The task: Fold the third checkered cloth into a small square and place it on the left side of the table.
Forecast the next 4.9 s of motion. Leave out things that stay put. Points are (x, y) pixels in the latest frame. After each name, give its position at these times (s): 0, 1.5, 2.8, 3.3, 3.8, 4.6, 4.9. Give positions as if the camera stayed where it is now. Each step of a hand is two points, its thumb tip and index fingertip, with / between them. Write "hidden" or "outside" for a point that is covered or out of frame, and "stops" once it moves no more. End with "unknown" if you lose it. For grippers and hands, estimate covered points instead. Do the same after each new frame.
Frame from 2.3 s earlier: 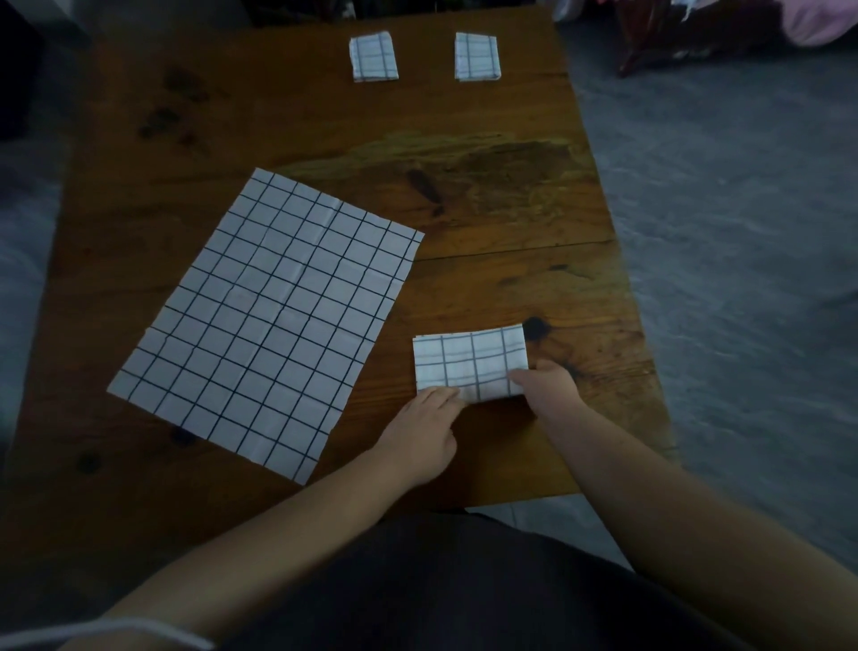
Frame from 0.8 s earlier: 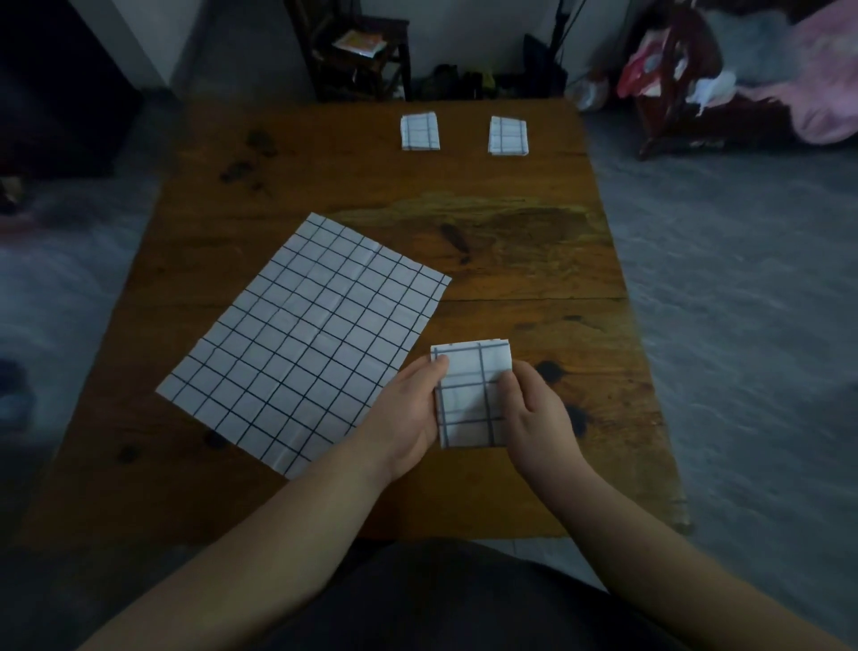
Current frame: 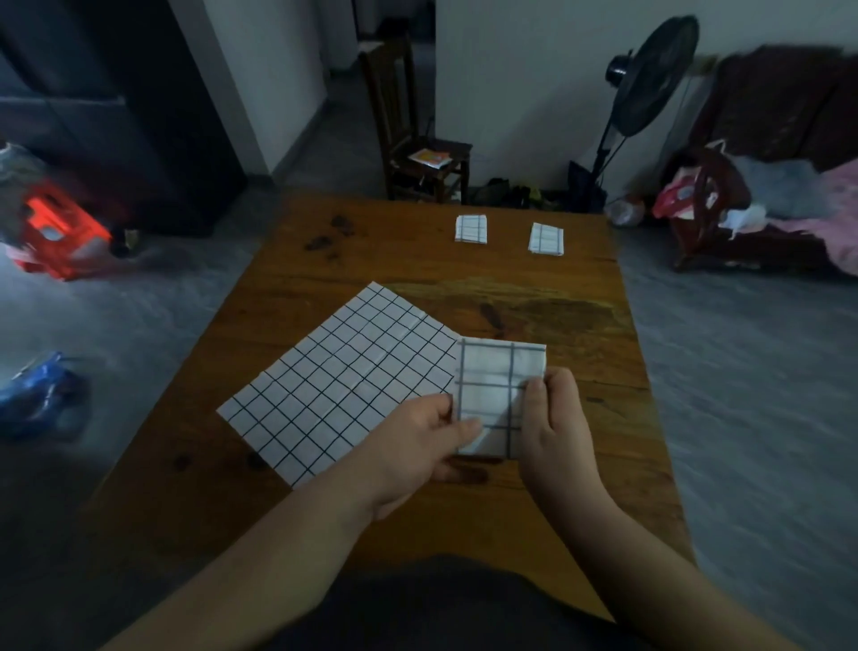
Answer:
white checkered cloth: (499, 397) (462, 388) (460, 396) (444, 396) (292, 423) outside outside
left hand: (475, 421)/(489, 411) (442, 435)/(454, 417) (400, 366)/(419, 363) (422, 448)/(436, 423) (234, 421)/(249, 403) outside outside
right hand: (532, 378)/(520, 382) (495, 439)/(490, 441) (441, 467)/(438, 461) (426, 460)/(419, 460) (303, 478)/(308, 469) outside outside

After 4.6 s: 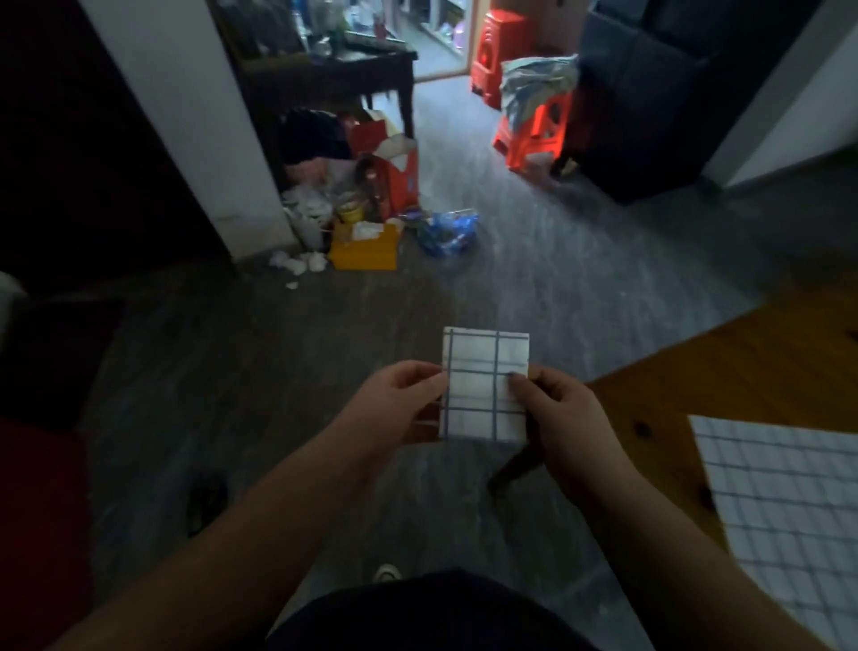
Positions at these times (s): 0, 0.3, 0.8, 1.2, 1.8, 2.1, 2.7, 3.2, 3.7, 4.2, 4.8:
white checkered cloth: (484, 384) (375, 312) (420, 159) (519, 69) (648, 24) (737, 32) outside outside outside outside outside
left hand: (447, 378)/(453, 381) (353, 325)/(356, 324) (396, 172)/(399, 175) (495, 87)/(499, 84) (627, 45)/(629, 39) (714, 48)/(716, 48) outside outside outside outside outside
right hand: (514, 376)/(499, 375) (411, 319)/(400, 320) (440, 188)/(436, 189) (532, 100)/(528, 101) (658, 48)/(652, 54) (743, 55)/(737, 60) outside outside outside outside outside

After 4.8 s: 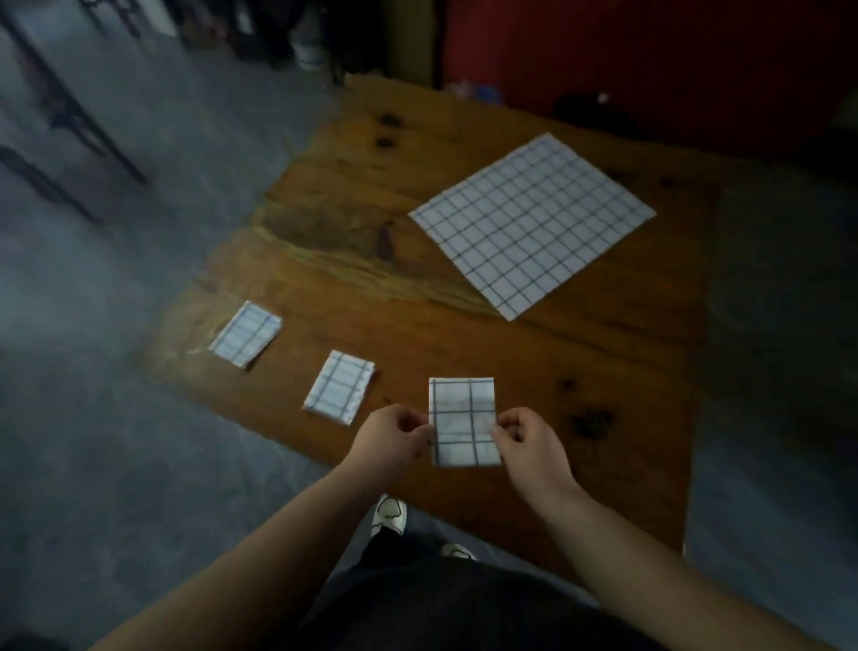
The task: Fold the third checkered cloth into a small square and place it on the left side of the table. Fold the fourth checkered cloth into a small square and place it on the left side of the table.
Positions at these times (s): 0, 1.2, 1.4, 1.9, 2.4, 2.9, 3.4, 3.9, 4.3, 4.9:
left hand: (433, 423)/(432, 426) (440, 452)/(470, 428) (566, 491)/(585, 447) outside outside outside outside outside outside outside
right hand: (493, 419)/(495, 412) (513, 478)/(528, 448) (636, 544)/(660, 511) outside outside outside outside outside outside outside

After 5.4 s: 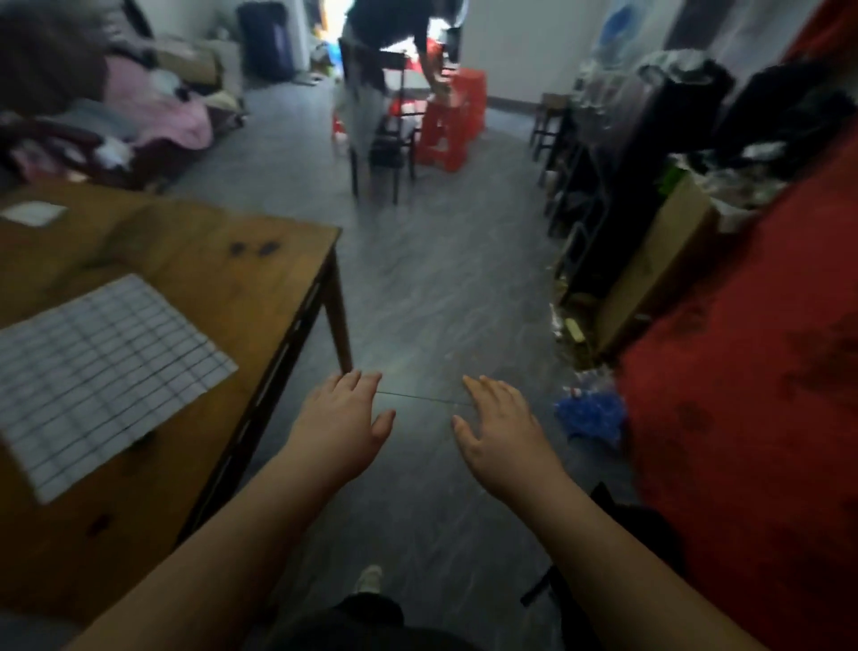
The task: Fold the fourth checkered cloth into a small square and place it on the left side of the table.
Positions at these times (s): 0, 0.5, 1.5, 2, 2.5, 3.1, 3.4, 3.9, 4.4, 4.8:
white checkered cloth: (97, 376) (97, 376) (106, 358) (170, 361) (180, 358) (173, 331) (172, 342) (172, 357) (164, 348) (169, 349)
left hand: (394, 404)/(376, 363) (183, 335)/(162, 322) (152, 414)/(126, 415) (252, 394)/(222, 389) (236, 416)/(224, 399) (140, 360)/(145, 359) (82, 357)/(87, 357) (92, 373)/(58, 367) (151, 393)/(148, 381) (190, 398)/(157, 396)
right hand: (453, 411)/(468, 369) (243, 315)/(248, 290) (205, 354)/(171, 362) (275, 338)/(259, 342) (292, 326)/(276, 333) (217, 268)/(212, 273) (170, 269)/(168, 277) (157, 294)/(157, 301) (227, 311)/(211, 316) (250, 322)/(224, 321)

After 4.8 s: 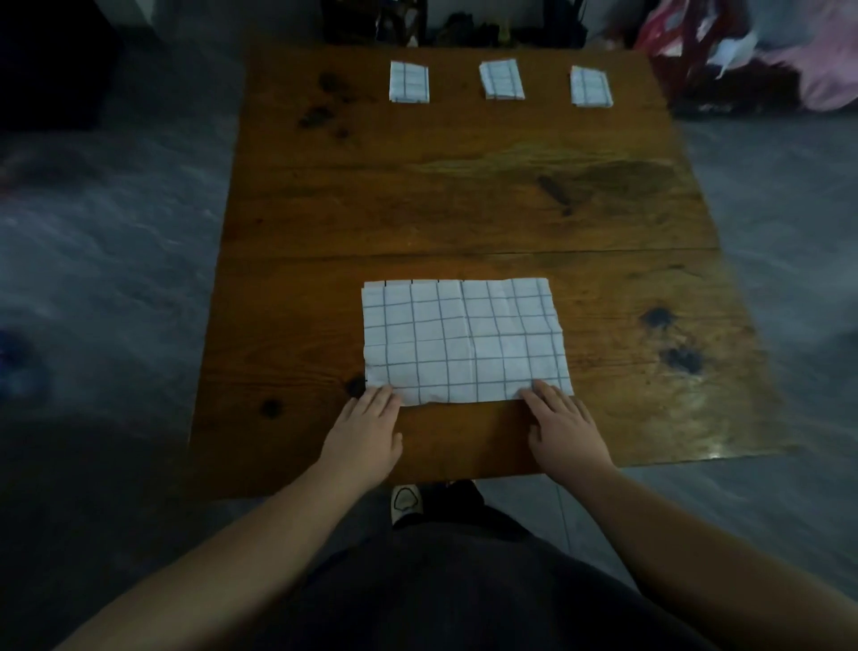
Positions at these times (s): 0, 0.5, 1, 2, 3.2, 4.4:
white checkered cloth: (465, 341) (464, 342) (464, 342) (464, 342) (453, 341) (416, 361)
left hand: (402, 423)/(397, 380) (428, 436)/(425, 386) (427, 441)/(417, 393) (427, 437)/(412, 393) (475, 424)/(483, 382) (374, 416)/(370, 401)
right hand: (535, 423)/(524, 384) (507, 428)/(504, 384) (500, 432)/(504, 389) (554, 427)/(558, 385) (538, 377)/(542, 382) (466, 393)/(453, 374)

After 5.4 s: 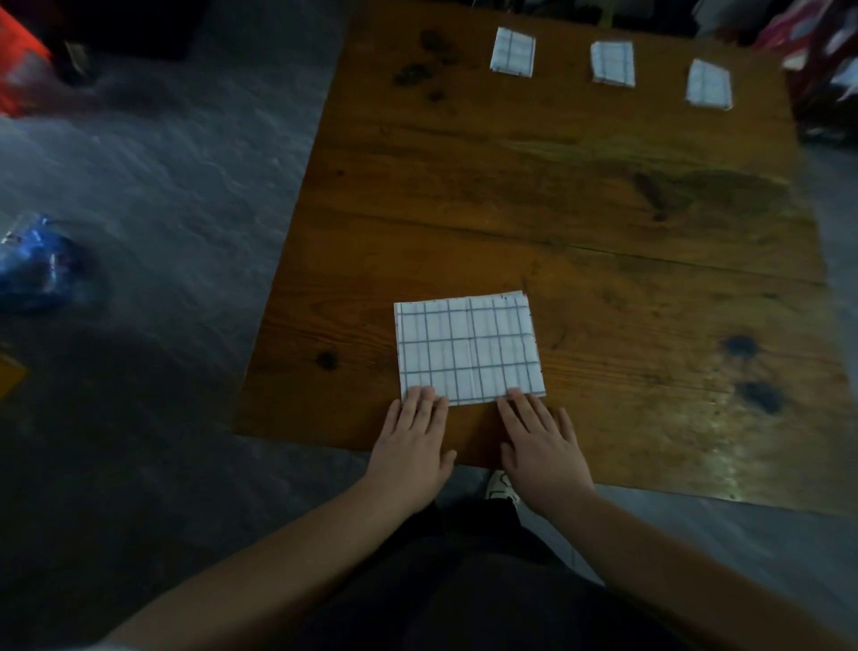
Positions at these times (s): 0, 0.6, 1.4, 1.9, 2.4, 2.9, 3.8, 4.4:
white checkered cloth: (468, 348) (468, 348) (468, 348) (468, 348) (467, 348) (466, 352) (472, 353) (459, 367)
left hand: (455, 444)/(441, 390) (462, 448)/(446, 394) (428, 454)/(410, 407) (466, 444)/(452, 395) (433, 440)/(428, 396) (432, 424)/(437, 388) (465, 413)/(470, 387) (422, 386)/(420, 365)
right hand: (502, 437)/(503, 390) (502, 431)/(501, 385) (533, 426)/(538, 381) (495, 436)/(491, 389) (539, 385)/(545, 360) (515, 369)/(521, 370) (502, 399)/(493, 406) (493, 430)/(472, 404)

